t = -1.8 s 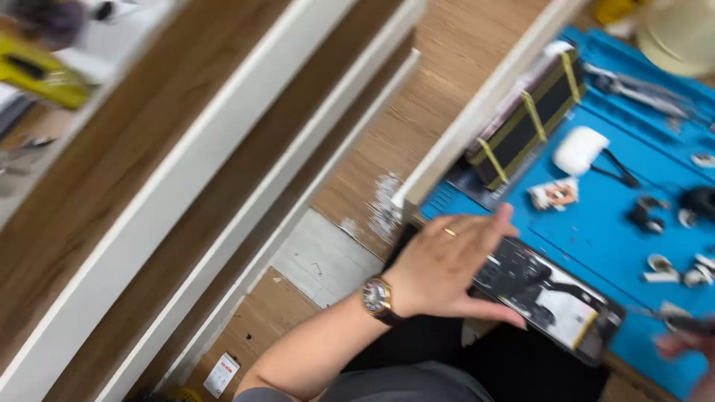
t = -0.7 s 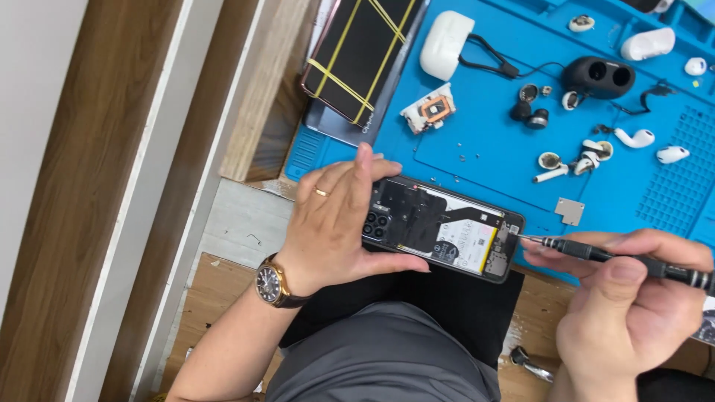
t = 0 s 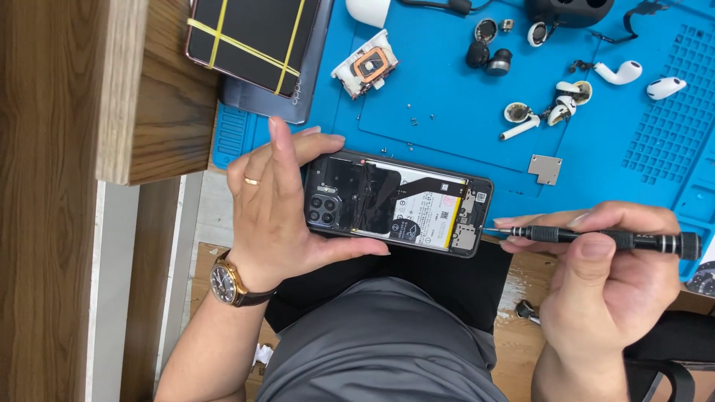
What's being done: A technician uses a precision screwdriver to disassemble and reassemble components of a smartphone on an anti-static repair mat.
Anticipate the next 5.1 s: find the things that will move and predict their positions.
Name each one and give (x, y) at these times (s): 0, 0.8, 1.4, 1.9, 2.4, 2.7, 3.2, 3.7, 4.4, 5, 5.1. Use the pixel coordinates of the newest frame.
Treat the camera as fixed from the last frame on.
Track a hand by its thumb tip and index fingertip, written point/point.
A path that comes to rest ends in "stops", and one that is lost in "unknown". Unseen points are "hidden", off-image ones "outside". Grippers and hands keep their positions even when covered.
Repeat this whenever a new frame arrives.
black precision screwdriver: (598, 238) (605, 245) (570, 285) hidden hidden hidden (542, 251) (528, 163) (502, 173) (580, 277) (581, 276)
opened smartphone with exposed battery: (397, 205) (403, 202) (396, 206) (389, 215) (371, 207) (390, 216) (403, 218) (374, 205) (372, 200) (393, 202) (396, 203)
left hand: (391, 258)/(280, 130) (394, 260)/(283, 127) (394, 258)/(282, 132) (365, 252)/(298, 140) (354, 238)/(295, 131) (372, 250)/(301, 138) (391, 263)/(264, 146) (390, 269)/(256, 142) (394, 271)/(274, 138) (398, 270)/(275, 138) (401, 270)/(282, 139)
right hand: (589, 230)/(585, 215) (588, 235)/(584, 220) (530, 278)/(544, 233) (574, 274)/(578, 303) (529, 262)/(545, 321) (527, 303)/(529, 330) (526, 284)/(535, 242) (500, 158)/(518, 143) (455, 164)/(483, 149) (555, 280)/(561, 256) (554, 278)/(560, 257)

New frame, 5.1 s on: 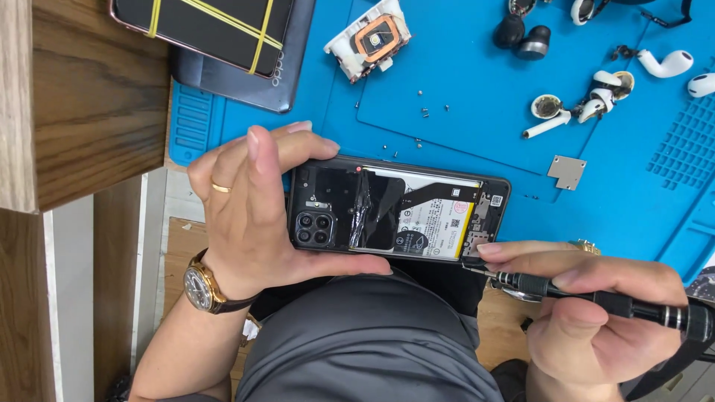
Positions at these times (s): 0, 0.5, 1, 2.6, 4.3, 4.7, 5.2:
black precision screwdriver: (598, 299) (588, 312) (560, 334) (552, 303) (602, 256) (486, 189) (586, 232)
opened smartphone with exposed battery: (398, 213) (399, 214) (394, 214) (386, 215) (380, 214) (369, 214) (399, 213)
left hand: (397, 277)/(259, 144) (393, 277)/(255, 145) (392, 285)/(268, 138) (390, 280)/(357, 192) (375, 283)/(358, 191) (366, 280)/(358, 192) (387, 281)/(369, 186)
right hand: (571, 302)/(572, 272) (540, 311)/(561, 274) (517, 332)/(517, 305) (547, 347)/(589, 306) (617, 299)/(594, 268) (449, 192)/(474, 168) (635, 248)/(617, 216)

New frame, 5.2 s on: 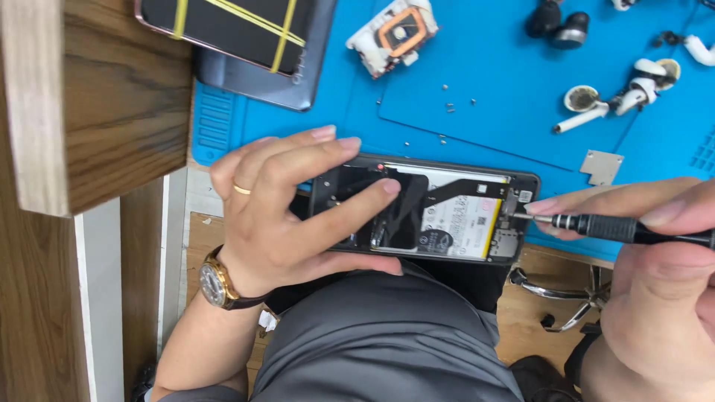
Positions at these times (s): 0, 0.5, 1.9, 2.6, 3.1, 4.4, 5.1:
black precision screwdriver: (626, 230) (670, 253) (660, 315) (631, 333) (588, 300) (647, 260) (532, 174)
opened smartphone with exposed battery: (422, 210) (435, 196) (432, 201) (426, 207) (415, 213) (413, 222) (391, 223)
left hand: (410, 278)/(392, 182) (417, 262)/(396, 167) (416, 265)/(395, 171) (411, 269)/(390, 175) (406, 269)/(382, 182) (402, 280)/(372, 199) (393, 286)/(358, 197)
right hand: (683, 249)/(660, 213) (646, 257)/(627, 227) (608, 305)/(600, 278) (576, 321)/(583, 288) (566, 339)/(599, 311) (633, 256)/(617, 307) (486, 165)/(521, 144)

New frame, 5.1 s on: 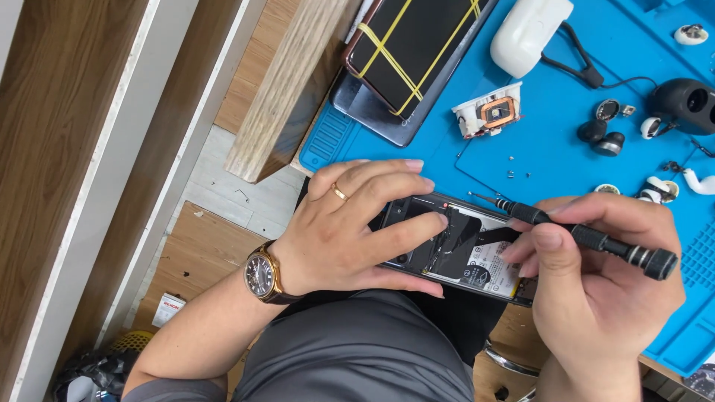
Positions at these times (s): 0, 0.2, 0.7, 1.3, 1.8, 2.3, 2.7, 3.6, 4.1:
black precision screwdriver: (581, 234) (596, 250) (671, 307) (673, 298) (648, 286) (633, 269) (609, 272) (635, 240) (655, 216)
opened smartphone with exposed battery: (460, 248) (461, 249) (447, 244) (445, 243) (454, 244) (451, 247) (450, 246) (468, 141) (493, 206)
left hand: (448, 300)/(439, 221) (448, 304)/(447, 213) (452, 294)/(452, 206) (455, 292)/(452, 209) (453, 295)/(448, 227) (452, 296)/(447, 227) (447, 297)/(442, 229) (433, 228)/(455, 200) (430, 295)/(449, 234)
right hand: (546, 220)/(574, 211) (564, 232)/(589, 227) (660, 298)/(669, 283) (645, 276)/(661, 268) (594, 285)/(606, 247) (606, 293)/(635, 238) (575, 304)/(621, 266) unknown

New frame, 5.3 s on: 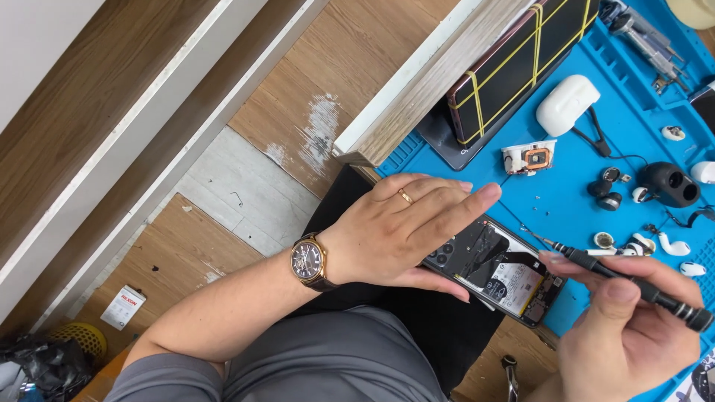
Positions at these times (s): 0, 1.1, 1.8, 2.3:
black precision screwdriver: (626, 281) (527, 325) (532, 240) (533, 213)
opened smartphone with exposed battery: (494, 268) (508, 258) (511, 186) (513, 197)
left hand: (476, 308)/(490, 192) (476, 305)/(493, 189) (469, 244)/(497, 217) unknown
right hand: (612, 275)/(613, 259) (490, 305)/(494, 290) unknown

